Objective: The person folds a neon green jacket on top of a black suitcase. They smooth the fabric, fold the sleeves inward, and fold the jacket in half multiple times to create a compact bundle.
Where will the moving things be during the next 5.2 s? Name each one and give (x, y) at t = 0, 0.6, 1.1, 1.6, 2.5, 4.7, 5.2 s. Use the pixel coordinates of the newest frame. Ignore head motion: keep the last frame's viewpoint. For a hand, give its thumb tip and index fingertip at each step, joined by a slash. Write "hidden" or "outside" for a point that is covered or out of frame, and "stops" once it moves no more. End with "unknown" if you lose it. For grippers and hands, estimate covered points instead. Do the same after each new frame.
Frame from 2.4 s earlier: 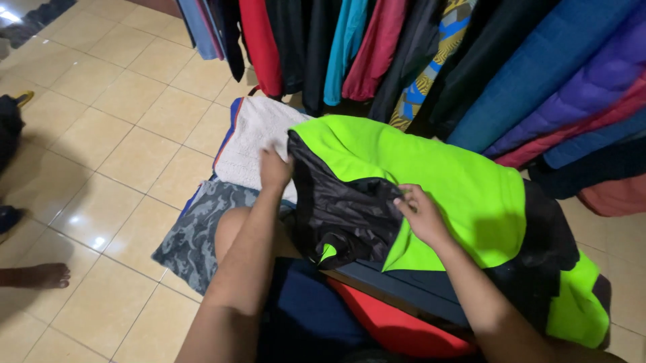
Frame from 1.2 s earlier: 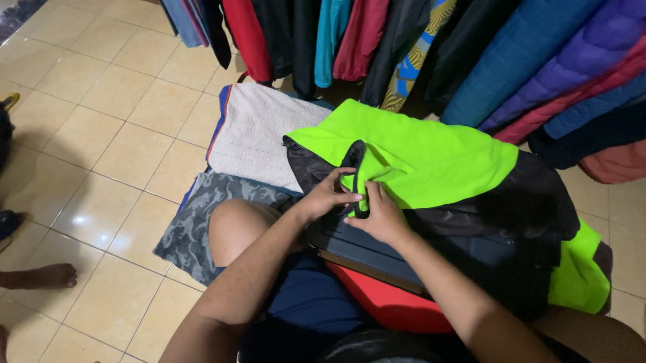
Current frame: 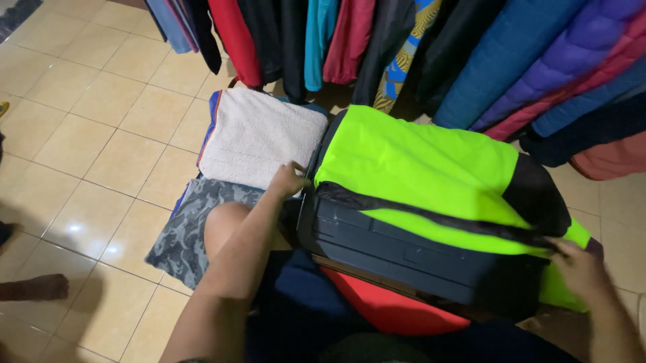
neon green and black jacket: (444, 182) (449, 184) (445, 170) (423, 169) (429, 178) (399, 178) (463, 155)
left hand: (307, 181)/(299, 169) (326, 181)/(321, 160) (277, 122)/(282, 115) (261, 133)/(272, 125) (309, 148)/(305, 124) unknown
right hand: (555, 255)/(551, 238) (530, 247)/(538, 232) (604, 215)/(613, 207) (549, 215)/(557, 208) (451, 213)/(443, 210) (560, 117)/(568, 108) outside

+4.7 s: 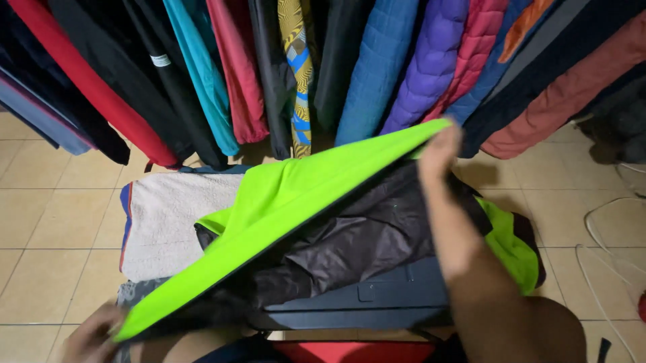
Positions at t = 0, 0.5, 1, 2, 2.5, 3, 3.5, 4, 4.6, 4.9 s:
neon green and black jacket: (328, 222) (358, 202) (357, 215) (349, 222) (344, 217) (329, 210) (333, 215) (346, 214) stops
right hand: (441, 132)/(445, 123) (593, 163)/(604, 164) (459, 252)/(456, 250) (468, 206)/(468, 228) (457, 208)/(456, 226) (509, 187)/(508, 193) (460, 219)/(457, 224) (565, 205)/(558, 206) (451, 251)/(454, 250) (421, 254)/(435, 249)

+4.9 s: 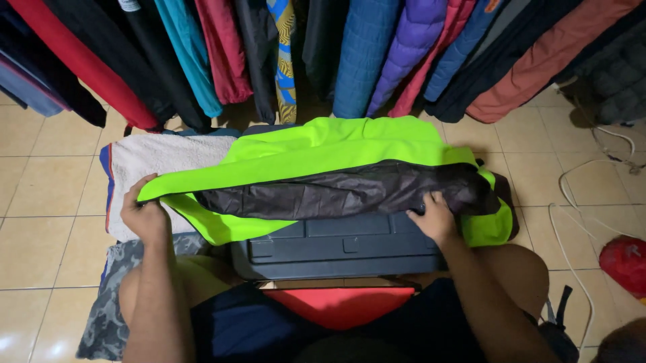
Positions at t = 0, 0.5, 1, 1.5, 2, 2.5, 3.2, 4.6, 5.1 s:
neon green and black jacket: (338, 171) (336, 172) (335, 175) (333, 176) (336, 178) (337, 176) (366, 93) (323, 169) (319, 183)
left hand: (157, 186)/(152, 177) (156, 190)/(151, 178) (176, 184)/(170, 169) (151, 193)/(149, 178) (174, 209)/(166, 194) (179, 202)/(177, 197) (100, 32)/(99, 22) (124, 220)/(134, 213) (105, 238)/(116, 232)
right hand: (410, 211)/(423, 206) (412, 175)/(414, 166) (507, 169)/(499, 161) (497, 207)/(493, 189) (461, 169)/(460, 162) (448, 174)/(460, 172) (576, 75)/(568, 90) (460, 217)/(472, 204) (492, 217)/(484, 202)

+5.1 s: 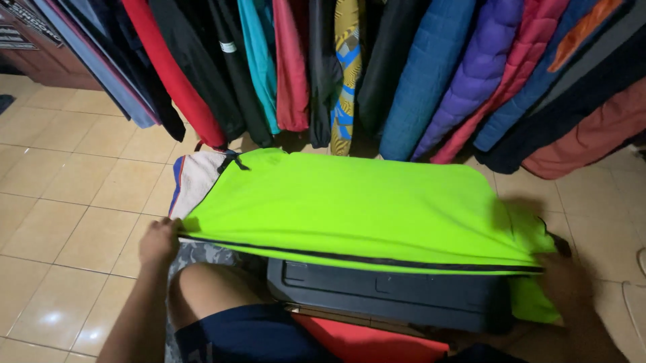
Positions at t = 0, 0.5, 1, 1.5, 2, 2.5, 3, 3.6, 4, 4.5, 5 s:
neon green and black jacket: (363, 212) (368, 220) (370, 217) (416, 198) (403, 204) (395, 207) (388, 214) (390, 203) (391, 211) (479, 151) (395, 208)
left hand: (171, 232)/(181, 229) (356, 286)/(353, 254) (391, 275)/(402, 259) (326, 227)/(336, 202) (258, 194)/(266, 179) (255, 211)/(259, 204) (255, 219)/(260, 208) (266, 220)/(265, 209) (251, 219)/(256, 204) (238, 163)/(235, 145) (248, 219)/(254, 204)
right hand: (546, 276)/(538, 258) (536, 273)/(541, 252) (554, 262)/(556, 242) (543, 250)/(553, 231) (503, 283)/(504, 265) (559, 253)/(561, 249) (514, 297)/(521, 290) (568, 253)/(574, 241) (556, 284)/(562, 268) outside (582, 284)/(576, 269)

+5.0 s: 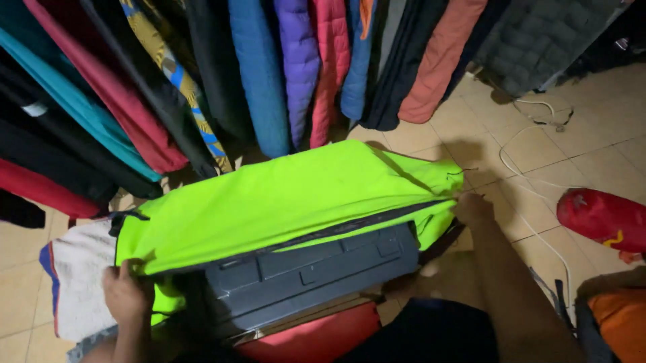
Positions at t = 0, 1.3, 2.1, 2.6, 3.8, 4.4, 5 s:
neon green and black jacket: (288, 207) (293, 208) (281, 208) (281, 216) (275, 204) (274, 215) (206, 225)
left hand: (141, 282)/(141, 264) (207, 272)/(202, 263) (204, 270)/(197, 264) (220, 300)/(214, 274) (186, 278)/(185, 263) (198, 287)/(189, 266) (139, 285)/(136, 271)
right hand: (455, 205)/(449, 195) (395, 205)/(398, 203) (393, 199)/(394, 193) (403, 225)/(399, 204) (428, 181)/(423, 169) (308, 259)/(312, 237) (189, 258)/(182, 248)

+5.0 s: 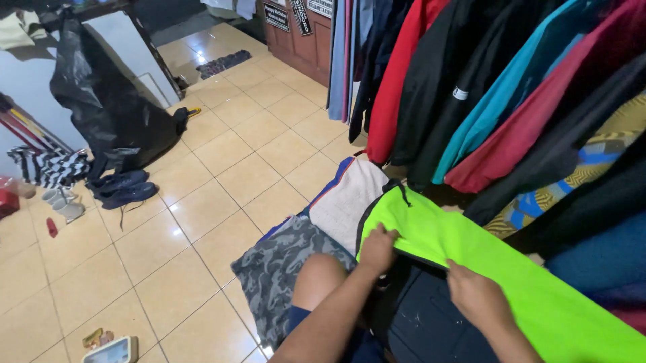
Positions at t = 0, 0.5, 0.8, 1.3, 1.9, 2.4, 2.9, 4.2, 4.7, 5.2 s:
neon green and black jacket: (485, 272) (494, 282) (514, 308) (507, 311) (497, 310) (477, 288) (469, 277) outside outside outside
left hand: (389, 246)/(397, 236) (361, 225)/(366, 214) (354, 223)/(365, 215) (337, 208)/(329, 208) (336, 214)/(332, 212) (340, 211)/(343, 206) (324, 209)/(327, 195) outside (466, 356)/(477, 331) (432, 359)/(439, 340)
right hand: (451, 279)/(448, 264) (455, 309)/(452, 289) (455, 320)/(453, 306) (420, 321)/(426, 320) (437, 349)/(447, 326) (438, 337)/(442, 332) (460, 339)/(451, 322) outside outside outside

